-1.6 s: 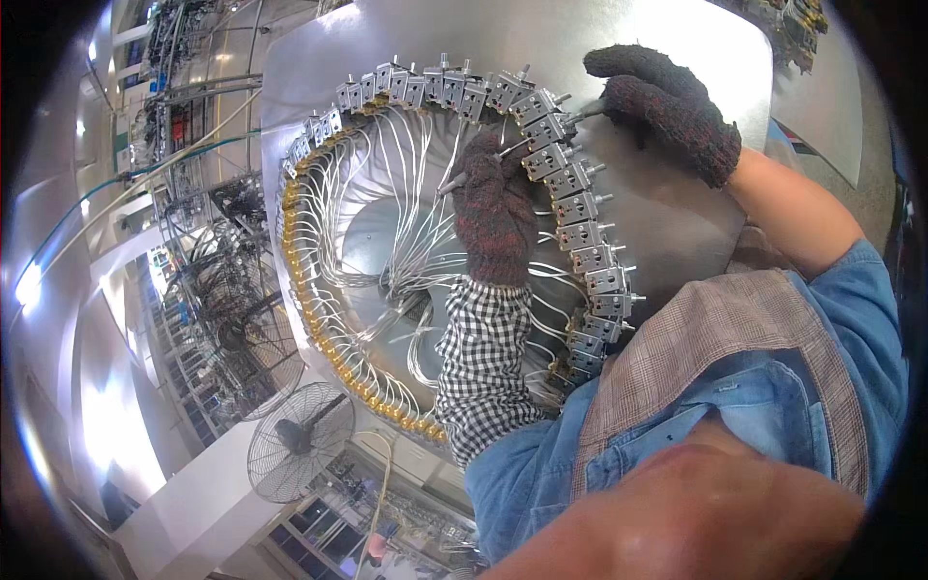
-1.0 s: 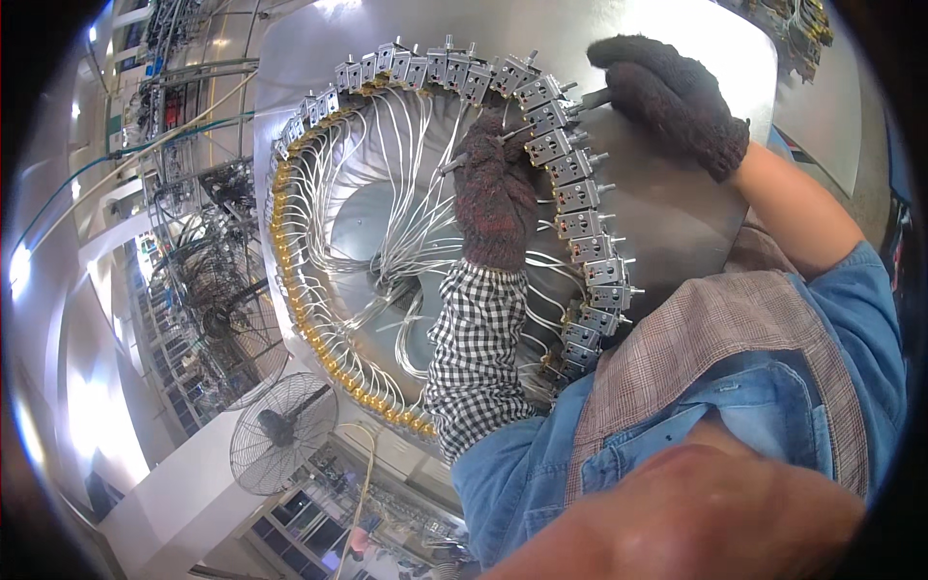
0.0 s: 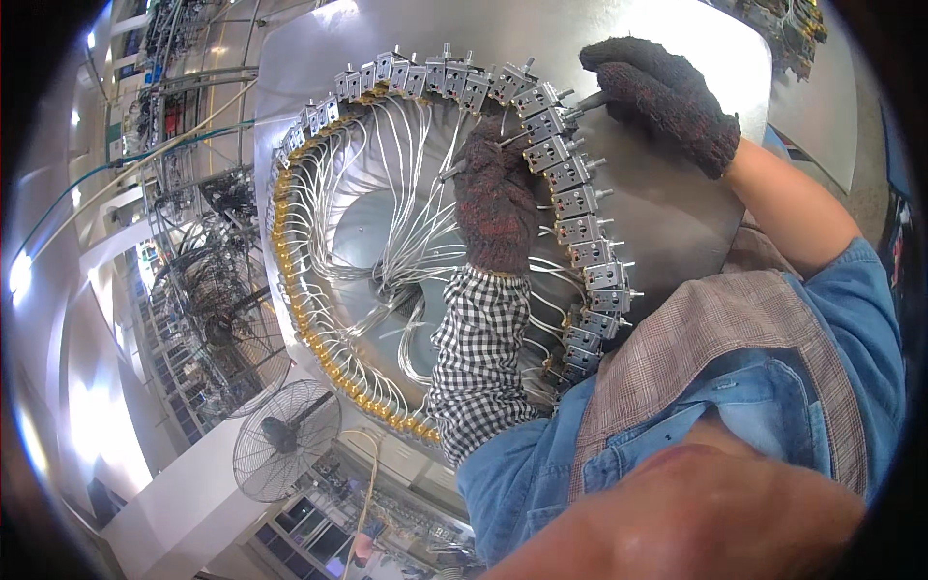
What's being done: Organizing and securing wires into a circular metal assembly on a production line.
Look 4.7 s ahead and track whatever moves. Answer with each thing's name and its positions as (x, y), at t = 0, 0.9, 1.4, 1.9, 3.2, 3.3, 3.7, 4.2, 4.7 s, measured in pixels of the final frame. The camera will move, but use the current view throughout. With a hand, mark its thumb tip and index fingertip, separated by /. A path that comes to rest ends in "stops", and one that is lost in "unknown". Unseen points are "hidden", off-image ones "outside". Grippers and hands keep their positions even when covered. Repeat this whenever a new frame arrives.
thin metal screwdriver with long shaft: (483, 155) (484, 155) (485, 155) (476, 171) (482, 179) stops
small screwdriver with dark gray handle: (599, 99) (600, 100) (600, 99) (615, 117) (599, 124) stops
left hand: (495, 147)/(500, 119) (490, 142)/(509, 119) (500, 142)/(508, 126) (487, 167)/(494, 142) (478, 171)/(491, 154) (483, 173)/(490, 154) (502, 169)/(499, 152) (489, 174)/(496, 154) (493, 175)/(495, 157)
right hand: (613, 69)/(594, 57) (615, 82)/(595, 61) (612, 72)/(592, 59) (638, 101)/(618, 66) (613, 108)/(596, 86) (614, 96)/(593, 84) (606, 121)/(596, 90) (611, 106)/(599, 92) (608, 96)/(594, 94)

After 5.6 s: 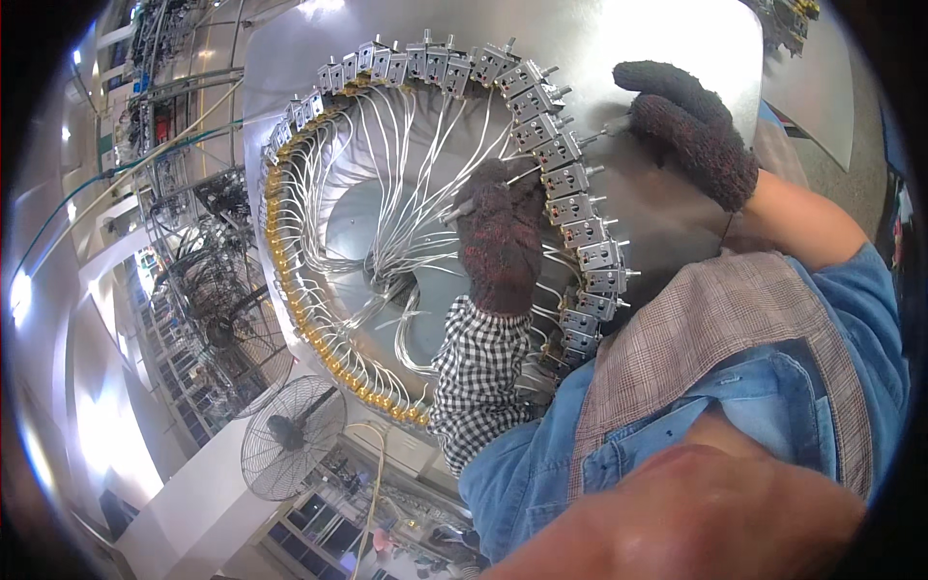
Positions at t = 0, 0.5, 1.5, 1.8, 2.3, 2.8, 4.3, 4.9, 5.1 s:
small screwdriver with dark gray handle: (622, 125) (617, 131) (614, 127) (616, 131) (614, 130) (614, 130) (626, 166) stops
left hand: (526, 188)/(517, 165) (490, 180)/(508, 156) (490, 179)/(496, 153) (488, 179)/(501, 153) (483, 177)/(500, 153) (516, 176)/(510, 156) (501, 196)/(510, 173) stops
right hand: (647, 108)/(626, 78) (641, 112)/(614, 86) (619, 98)/(604, 95) (629, 99)/(608, 79) (629, 102)/(606, 81) (627, 103)/(605, 79) (650, 144)/(629, 115) (657, 144)/(634, 108) (652, 139)/(626, 111)

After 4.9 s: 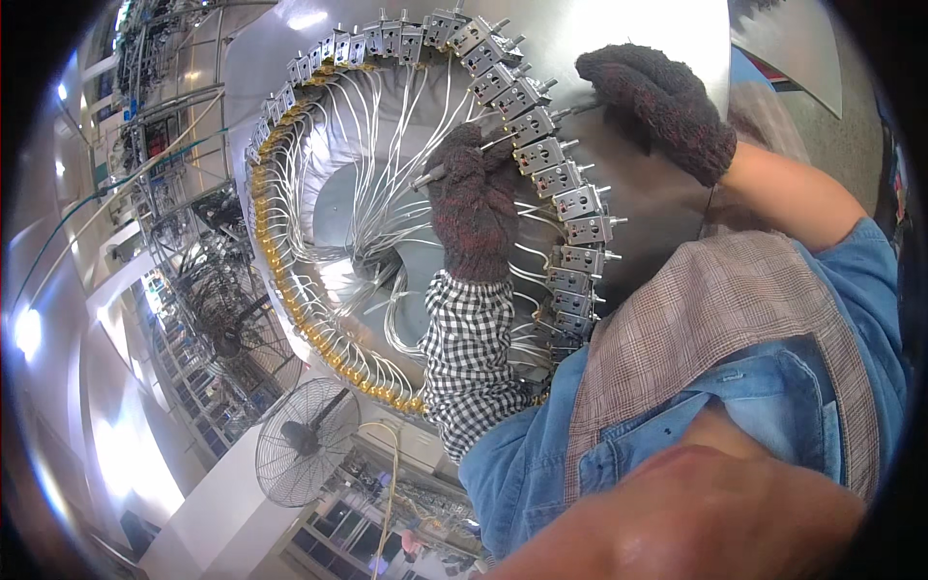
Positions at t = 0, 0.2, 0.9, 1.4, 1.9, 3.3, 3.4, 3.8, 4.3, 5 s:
small screwdriver with dark gray handle: (592, 103) (589, 102) (588, 99) (577, 99) (578, 96) (584, 91) (583, 91) (578, 94) (609, 120) (586, 127)
left hand: (463, 151)/(472, 128) (469, 153)/(474, 132) (458, 146)/(477, 124) (496, 154)/(484, 131) (476, 147)/(471, 126) (490, 139)/(481, 120) (462, 138)/(469, 119) (462, 140)/(468, 121) (473, 149)/(472, 129) (458, 163)/(462, 144)
right hand: (621, 79)/(593, 49) (615, 74)/(586, 54) (596, 67)/(581, 58) (595, 73)/(576, 60) (581, 62)/(572, 68) (589, 61)/(573, 51) (586, 60)/(576, 56) (591, 70)/(572, 55) (630, 98)/(608, 67) (610, 108)/(589, 84)

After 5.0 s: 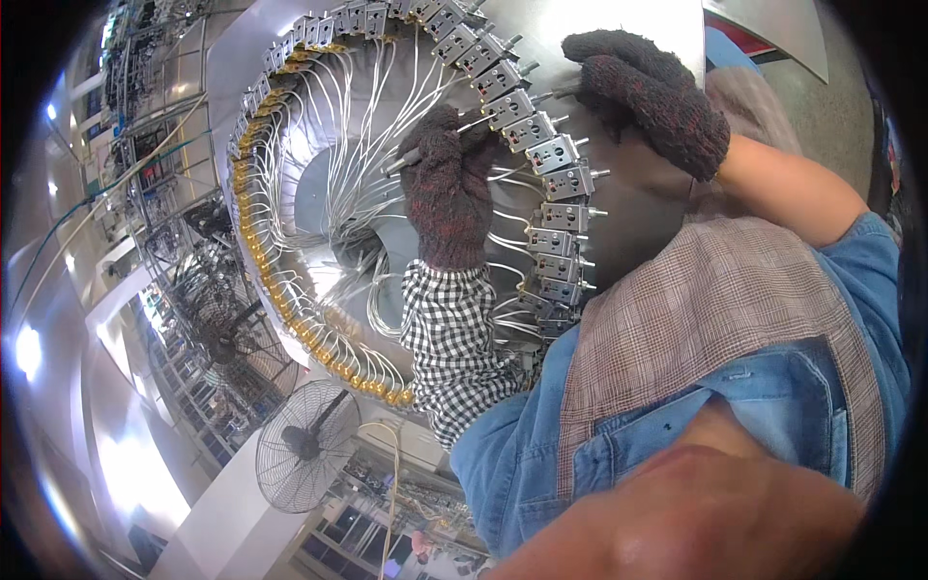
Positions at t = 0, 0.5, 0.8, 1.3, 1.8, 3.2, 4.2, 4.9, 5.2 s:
right hand: (599, 66)/(574, 46) (580, 65)/(559, 52) (578, 60)/(558, 55) (577, 53)/(555, 53) (577, 53)/(560, 49) (582, 56)/(555, 46) (585, 62)/(561, 49) stops

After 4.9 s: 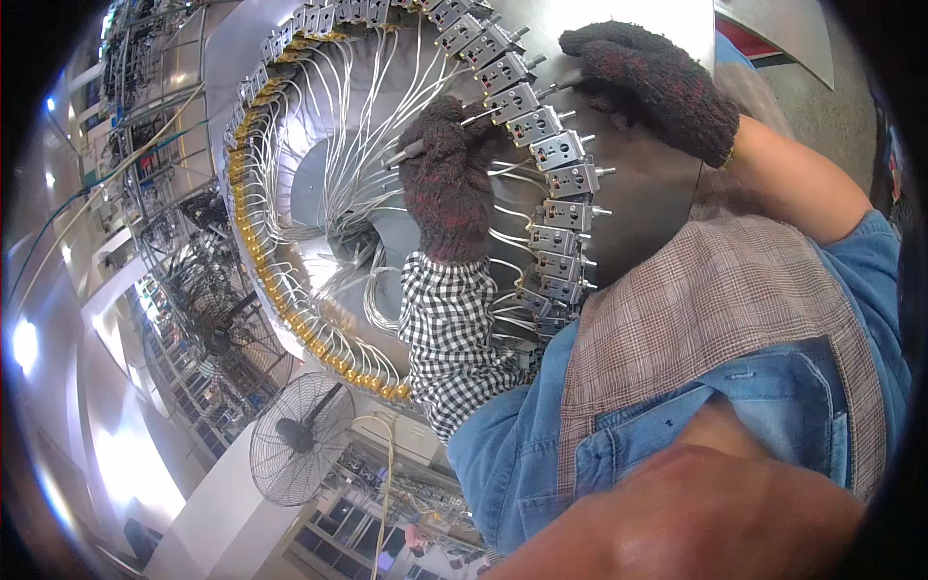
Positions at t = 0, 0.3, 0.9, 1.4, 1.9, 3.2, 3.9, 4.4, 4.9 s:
thin metal screwdriver with long shaft: (441, 136) (439, 136) (440, 136) (439, 136) (437, 130) (433, 128) (444, 159) (439, 150) (440, 146)
small screwdriver with dark gray handle: (580, 80) (580, 78) (580, 77) (578, 74) (577, 72) (578, 70) (614, 87) (500, 124) (498, 116)
left hand: (445, 124)/(448, 106) (450, 123)/(451, 106) (442, 124)/(448, 101) (442, 124)/(447, 104) (447, 120)/(448, 100) (425, 116)/(442, 97) (437, 154)/(446, 126) (438, 135)/(456, 112) (449, 134)/(457, 111)
right hand: (604, 65)/(571, 46) (601, 63)/(573, 46) (606, 73)/(574, 40) (598, 53)/(569, 41) (586, 52)/(580, 63) (590, 45)/(573, 49) (632, 73)/(608, 56) (538, 133)/(495, 98) (537, 112)/(490, 68)

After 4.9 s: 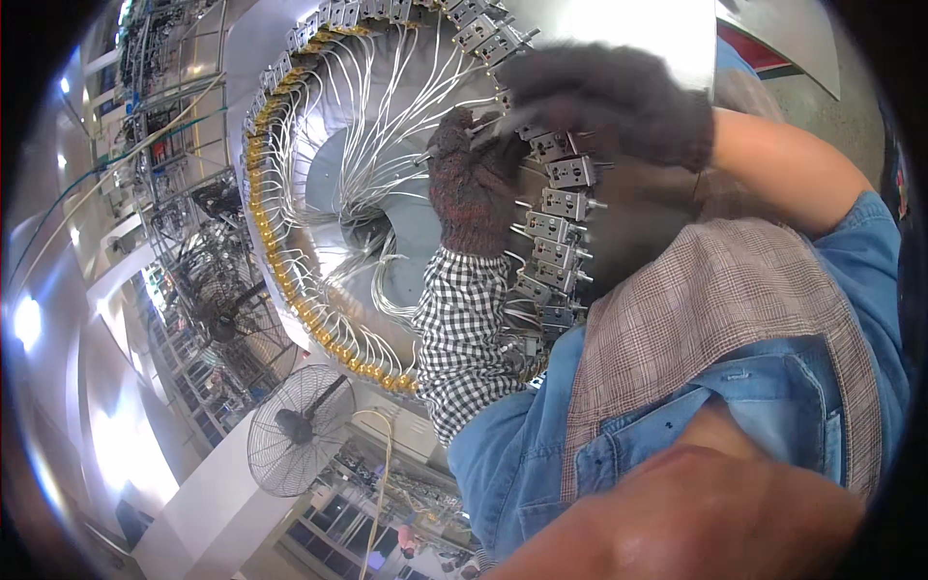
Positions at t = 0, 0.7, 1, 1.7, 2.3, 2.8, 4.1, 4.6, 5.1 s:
small screwdriver with dark gray handle: (519, 119) (607, 105) (602, 103) (603, 102) (603, 106) (602, 105) (601, 100) stops
left hand: (468, 134)/(476, 112) (450, 146)/(456, 123) (452, 147)/(459, 124) (461, 144)/(469, 124) (459, 139)/(469, 119) unknown
right hand: (556, 116)/(513, 73) (634, 91)/(605, 73) (623, 95)/(596, 75) (628, 91)/(599, 69) (626, 87)/(601, 76) (628, 100)/(602, 69) (620, 76)/(592, 66) (618, 83)/(593, 77) (615, 67)/(588, 67)

